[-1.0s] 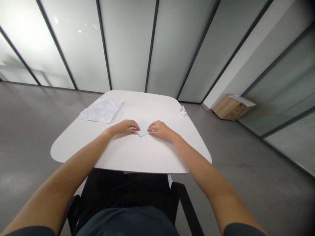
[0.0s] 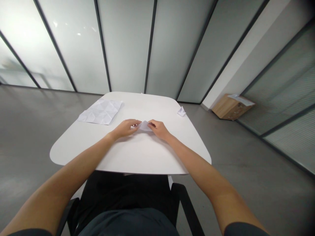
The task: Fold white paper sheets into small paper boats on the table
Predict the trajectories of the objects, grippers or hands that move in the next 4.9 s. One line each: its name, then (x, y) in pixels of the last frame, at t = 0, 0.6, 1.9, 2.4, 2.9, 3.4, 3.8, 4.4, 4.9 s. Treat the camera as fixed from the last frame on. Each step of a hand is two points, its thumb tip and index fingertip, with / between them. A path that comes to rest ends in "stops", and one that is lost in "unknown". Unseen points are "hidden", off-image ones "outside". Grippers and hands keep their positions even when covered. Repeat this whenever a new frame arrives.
folded white paper boat: (144, 127) (143, 129) (140, 133) (140, 133) (140, 135) (139, 133) (140, 131) (141, 130) (141, 128)
left hand: (139, 128)/(142, 125) (141, 122)/(142, 122) (138, 126)/(138, 125) (137, 127)/(141, 126) (137, 129)/(141, 130) (133, 126)/(135, 128) (136, 128)/(139, 127) (134, 127)/(134, 125) (133, 126)/(134, 123)
right hand: (148, 125)/(147, 126) (148, 123)/(147, 121) (146, 129)/(143, 123) (146, 129)/(143, 122) (144, 130)/(141, 127) (146, 130)/(141, 129) (147, 129)/(142, 127) (147, 128)/(143, 126) (149, 127)/(148, 124)

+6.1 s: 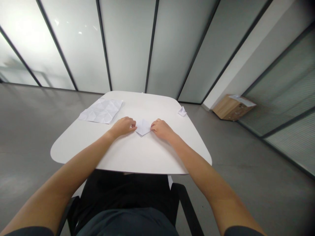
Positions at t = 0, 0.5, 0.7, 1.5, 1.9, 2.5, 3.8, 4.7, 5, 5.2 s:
left hand: (135, 127)/(133, 128) (140, 133)/(136, 130) (140, 133)/(136, 130) (137, 129)/(137, 128) (138, 128)/(138, 124) (136, 120)/(137, 119) (134, 128)/(136, 125) (136, 129)/(135, 130) (139, 133)/(136, 130) (139, 133)/(138, 129)
right hand: (153, 130)/(150, 132) (142, 134)/(145, 132) (144, 133)/(146, 130) (146, 135)/(148, 129) (150, 125)/(149, 127) (152, 121)/(150, 120) (150, 128)/(147, 126) (150, 129)/(148, 131) (144, 133)/(144, 130) (143, 134)/(143, 126)

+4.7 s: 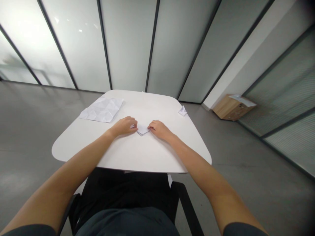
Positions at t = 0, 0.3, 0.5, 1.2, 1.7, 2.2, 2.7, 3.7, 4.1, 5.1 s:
folded white paper boat: (143, 129) (142, 130) (142, 129) (144, 128) (145, 122) (144, 123) (146, 125) (144, 122) (143, 125) (143, 127)
left hand: (136, 128)/(135, 128) (139, 132)/(137, 129) (140, 132)/(138, 128) (141, 128)/(141, 126) (145, 128)/(145, 120) (142, 127)/(143, 116) (145, 127)/(146, 120) (140, 116)/(142, 121) (139, 124)/(140, 123) (141, 131)/(140, 126)
right hand: (151, 128)/(148, 130) (144, 132)/(145, 129) (144, 133)/(144, 125) (149, 124)/(148, 118) (145, 123)/(145, 118) (147, 124)/(146, 118) (148, 125)/(147, 119) (149, 121)/(147, 121) (149, 125)/(146, 123) (145, 130)/(146, 126)

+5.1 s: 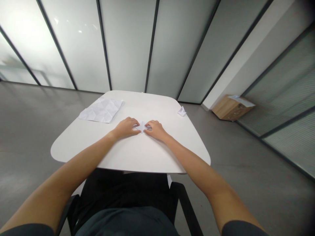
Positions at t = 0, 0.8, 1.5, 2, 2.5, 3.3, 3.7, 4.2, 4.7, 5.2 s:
left hand: (140, 131)/(139, 126) (138, 130)/(137, 128) (138, 127)/(140, 124) (138, 126)/(140, 126) (140, 127)/(140, 124) (140, 123)/(140, 121) (137, 127)/(138, 126) (139, 128)/(139, 128) (139, 127)/(139, 125) (138, 126)/(142, 124)
right hand: (144, 131)/(145, 126) (146, 130)/(144, 129) (147, 127)/(145, 124) (145, 127)/(143, 125) (145, 128)/(144, 124) (146, 123)/(146, 123) (146, 128)/(144, 128) (145, 129)/(144, 129) (146, 128)/(144, 127) (146, 127)/(145, 125)

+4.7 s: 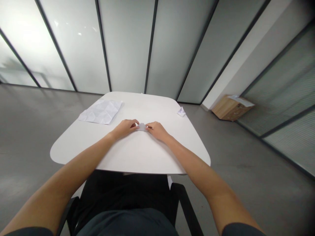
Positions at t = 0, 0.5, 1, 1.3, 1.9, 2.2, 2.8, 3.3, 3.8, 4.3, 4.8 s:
left hand: (138, 128)/(139, 126) (138, 127)/(141, 125) (138, 127)/(140, 127) (138, 128)/(141, 129) (142, 129)/(143, 125) (139, 126)/(144, 119) (137, 127)/(139, 126) (141, 128)/(138, 129) (141, 131)/(139, 127) (141, 129)/(140, 117) (141, 123)/(140, 122)
right hand: (145, 129)/(144, 128) (145, 127)/(145, 126) (148, 128)/(143, 127) (145, 128)/(144, 128) (143, 128)/(143, 126) (146, 126)/(143, 120) (144, 128)/(144, 127) (147, 130)/(142, 131) (143, 130)/(142, 129) (143, 129)/(142, 122) (143, 127)/(142, 124)

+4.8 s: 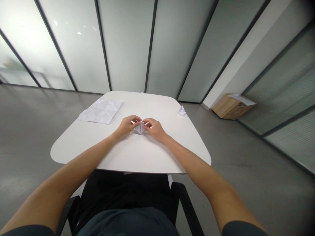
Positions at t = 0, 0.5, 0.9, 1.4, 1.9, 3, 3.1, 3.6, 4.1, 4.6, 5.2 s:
folded white paper boat: (140, 128) (141, 123) (141, 125) (141, 125) (140, 126) (143, 123) (144, 123) (169, 112) (172, 110) stops
left hand: (141, 122)/(140, 121) (134, 119)/(137, 118) (138, 126)/(140, 124) (139, 125)/(139, 124) (141, 129)/(140, 120) (136, 125)/(136, 116) (136, 125)/(136, 116) (135, 126)/(137, 121) (135, 127)/(137, 122) (131, 125)/(133, 125) (113, 119)/(111, 113)
right hand: (143, 127)/(142, 123) (147, 123)/(150, 123) (145, 125)/(149, 125) (145, 127)/(147, 125) (148, 125)/(146, 125) (150, 125)/(148, 124) (151, 124)/(149, 124) (173, 112)/(171, 113) (174, 112)/(174, 108) (153, 123)/(154, 119) (153, 124)/(154, 124)

